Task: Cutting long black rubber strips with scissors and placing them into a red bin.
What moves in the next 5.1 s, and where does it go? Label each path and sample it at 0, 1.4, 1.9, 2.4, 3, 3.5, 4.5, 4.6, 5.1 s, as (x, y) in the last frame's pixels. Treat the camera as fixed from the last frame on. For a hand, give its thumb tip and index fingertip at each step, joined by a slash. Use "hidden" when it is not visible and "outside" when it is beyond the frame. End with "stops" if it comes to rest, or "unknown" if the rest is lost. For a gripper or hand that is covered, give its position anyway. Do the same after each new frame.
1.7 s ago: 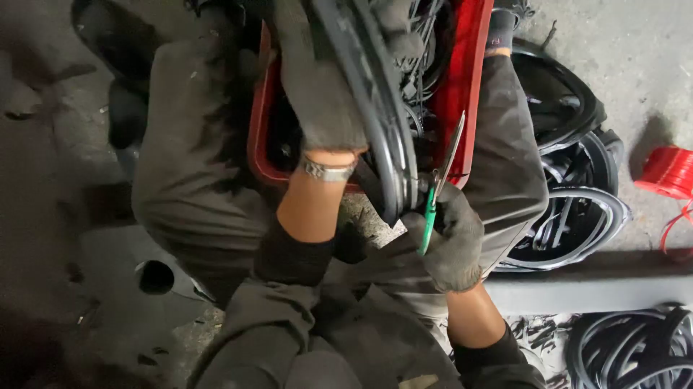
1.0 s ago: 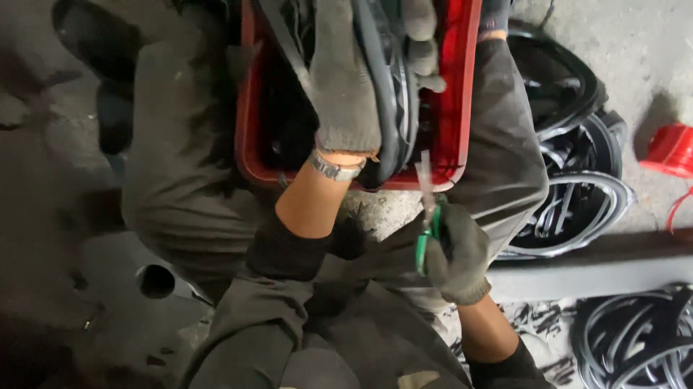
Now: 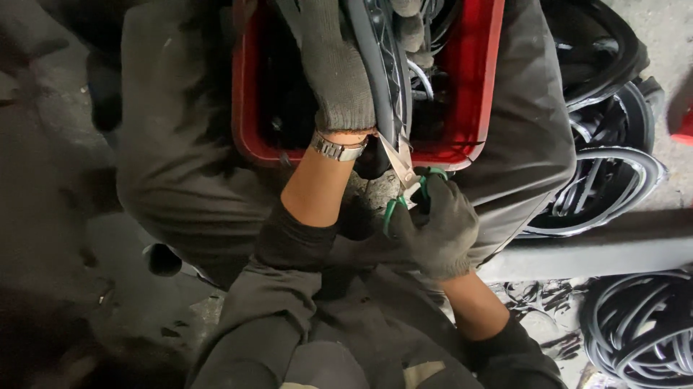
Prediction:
green-handled scissors: (409, 180) (418, 153) (423, 153) (432, 170) (413, 168) (436, 169) (438, 165) (437, 164) (434, 157)
long black rubber strip loop: (382, 59) (399, 65) (396, 63) (390, 61) (394, 61) (395, 57) (419, 52) (417, 51) (410, 50)
left hand: outside/(402, 16) (361, 42)/(379, 31) (326, 36)/(390, 27) (325, 32)/(388, 16) (309, 18)/(389, 5) (331, 46)/(395, 18) (393, 83)/(417, 70) (391, 81)/(418, 69) (382, 78)/(419, 73)
right hand: (398, 201)/(426, 179) (407, 176)/(437, 158) (417, 179)/(441, 163) (429, 191)/(445, 173) (401, 187)/(433, 165) (435, 185)/(449, 178) (435, 192)/(455, 169) (433, 191)/(455, 169) (424, 182)/(451, 167)

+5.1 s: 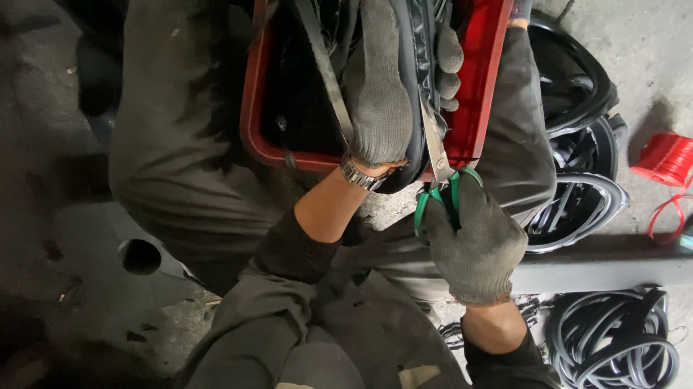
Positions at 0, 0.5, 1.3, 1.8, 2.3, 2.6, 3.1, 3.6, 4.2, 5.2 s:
green-handled scissors: (441, 169) (442, 162) (442, 151) (447, 149) (460, 154) (451, 168) (467, 171) (426, 159) (427, 150) (430, 161)
long black rubber strip loop: (417, 65) (415, 64) (428, 62) (427, 61) (426, 63) (413, 57) (487, 33) (424, 58) (418, 59) (422, 68)
left hand: (388, 89)/(423, 88) (396, 67)/(442, 79) (400, 62)/(442, 78) (397, 69)/(435, 72) (403, 54)/(445, 75) outside outside/(446, 9) (392, 22)/(425, 22) (403, 48)/(403, 8) (394, 75)/(405, 67)
right hand: (430, 192)/(457, 179) (427, 188)/(457, 173) (425, 179)/(466, 153) (436, 182)/(465, 164) (454, 187)/(471, 163) (448, 197)/(471, 167) (453, 193)/(480, 178) (408, 177)/(442, 169) (409, 171)/(442, 160) (415, 182)/(446, 160)

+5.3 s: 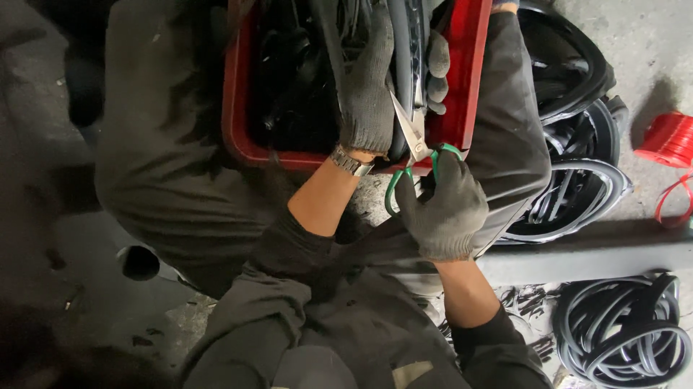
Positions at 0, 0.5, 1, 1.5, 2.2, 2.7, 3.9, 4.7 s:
green-handled scissors: (419, 150) (418, 139) (425, 139) (428, 158) (449, 180) (409, 177) (431, 154) (404, 166)
long black rubber strip loop: (409, 59) (407, 56) (404, 58) (409, 62) (401, 67) (402, 63) (384, 65) (388, 66)
left hand: (374, 49)/(417, 44) (384, 37)/(423, 33) (386, 65)/(403, 59) (378, 39)/(425, 64) (377, 39)/(405, 29) (384, 46)/(381, 8) (366, 45)/(377, 47) (368, 79)/(364, 46)
right hand: (402, 171)/(435, 151) (403, 165)/(436, 146) (413, 163)/(439, 147) (424, 179)/(442, 159) (437, 210)/(444, 192) (403, 194)/(422, 179) (427, 169)/(431, 156) (389, 187)/(420, 170)

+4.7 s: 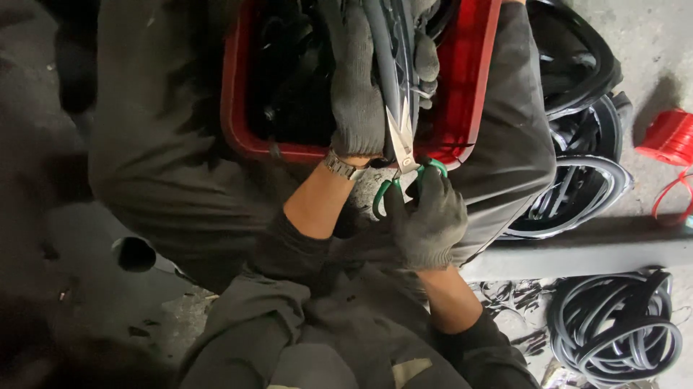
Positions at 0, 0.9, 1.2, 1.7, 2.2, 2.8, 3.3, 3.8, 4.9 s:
green-handled scissors: (407, 163) (429, 175) (433, 172) (437, 165) (436, 162) (438, 164) (440, 171) (428, 169) (431, 162)
long black rubber strip loop: (394, 56) (400, 60) (412, 61) (420, 59) (418, 59) (416, 55) (454, 40) (429, 58) (421, 59)
left hand: (372, 70)/(369, 35) (376, 50)/(411, 65) (395, 65)/(419, 63) (400, 62)/(437, 74) (395, 56)/(437, 75) (407, 29)/(425, 46) (382, 7)/(411, 9) (406, 31)/(413, 4) (390, 46)/(417, 50)
right hand: (391, 184)/(424, 167) (425, 200)/(441, 186) (430, 196)/(447, 173) (433, 186)/(449, 175) (431, 186)/(450, 172) (432, 186)/(450, 168) (425, 196)/(457, 170) (412, 190)/(441, 179) (425, 188)/(445, 167)

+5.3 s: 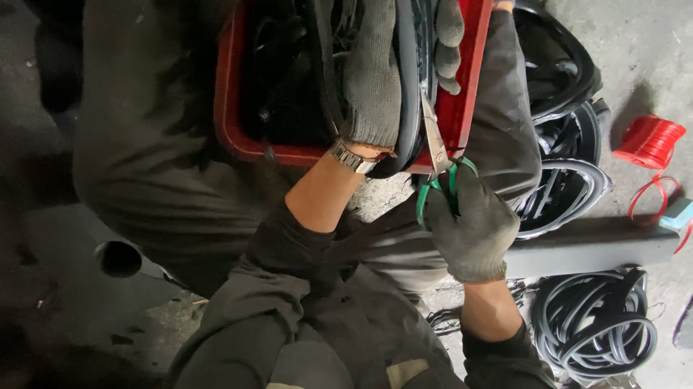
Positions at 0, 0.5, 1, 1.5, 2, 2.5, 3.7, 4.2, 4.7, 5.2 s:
green-handled scissors: (441, 161) (431, 151) (435, 145) (446, 149) (430, 164) (434, 157) (435, 147) (440, 167) (443, 172) (425, 175)
long black rubber strip loop: (416, 59) (419, 59) (419, 55) (421, 58) (414, 58) (417, 58) (418, 55) (413, 58) (424, 43) (423, 49)
left hand: (382, 10)/(434, 30) (386, 12)/(437, 25) (389, 10)/(444, 36) (385, 18)/(438, 38) (381, 7)/(435, 33) (382, 8)/(435, 29) (386, 15)/(443, 42) (371, 5)/(437, 43) (414, 8)/(422, 1) (396, 17)/(421, 1)
right hand: (438, 186)/(456, 166) (418, 178)/(452, 148) (423, 173)/(454, 150) (438, 173)/(463, 152) (414, 187)/(450, 160) (424, 183)/(445, 167) (425, 175)/(456, 155) (437, 191)/(454, 178) (441, 198)/(455, 178) (420, 200)/(435, 189)

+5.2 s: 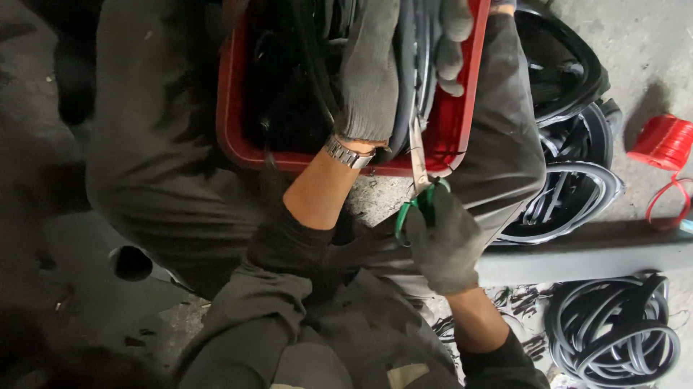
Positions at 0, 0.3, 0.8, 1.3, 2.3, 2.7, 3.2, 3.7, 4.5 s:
green-handled scissors: (421, 180) (414, 183) (415, 175) (415, 171) (412, 165) (415, 180) (414, 162) (415, 150) (415, 150)
long black rubber strip loop: (415, 56) (401, 64) (397, 66) (399, 68) (394, 69) (394, 67) (401, 67) stops
left hand: (386, 27)/(411, 10) (376, 41)/(394, 13) (382, 53)/(374, 19) (380, 78)/(374, 52) (378, 67)/(385, 48) (367, 34)/(394, 27) (368, 29)/(417, 55) (365, 31)/(420, 55) (372, 22)/(422, 55)
right hand: (417, 205)/(431, 194) (407, 205)/(424, 198) (405, 198)/(426, 193) (405, 195)/(424, 191) (407, 189)/(417, 182) (416, 202)/(422, 183) (401, 181)/(421, 165) (399, 174)/(431, 152) (399, 172)/(430, 154)

